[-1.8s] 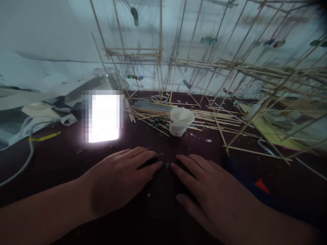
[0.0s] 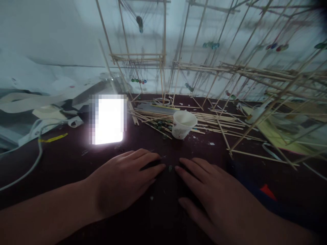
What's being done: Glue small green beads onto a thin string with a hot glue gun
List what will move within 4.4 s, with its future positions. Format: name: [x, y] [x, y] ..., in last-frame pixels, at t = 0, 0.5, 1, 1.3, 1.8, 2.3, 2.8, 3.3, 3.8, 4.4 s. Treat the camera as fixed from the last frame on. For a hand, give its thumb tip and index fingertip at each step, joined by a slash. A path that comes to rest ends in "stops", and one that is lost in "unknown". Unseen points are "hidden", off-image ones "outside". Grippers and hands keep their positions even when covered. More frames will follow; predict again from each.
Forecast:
blue hot glue gun: [255, 190] [255, 190] [255, 190] [255, 190] [255, 190] [255, 190] [252, 194] [293, 200] [218, 161] [230, 173]
right hand: [184, 190]/[176, 169] [184, 190]/[176, 168] [188, 190]/[172, 162] [187, 191]/[171, 165] [187, 191]/[173, 162] [247, 180]/[235, 160] [289, 218]/[253, 185] [273, 201]/[262, 188] [213, 167]/[210, 180] [224, 179]/[219, 171]

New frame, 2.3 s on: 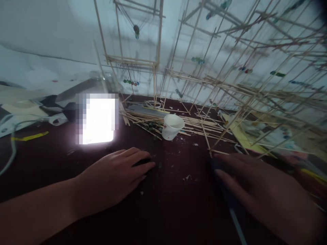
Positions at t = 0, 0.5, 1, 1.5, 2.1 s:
blue hot glue gun: [223, 184] [224, 185] [250, 186] [199, 158] [208, 169]
right hand: [219, 172]/[212, 158] [247, 201]/[225, 178] [237, 188]/[231, 180] [194, 162]/[192, 175] [204, 174]/[200, 168]

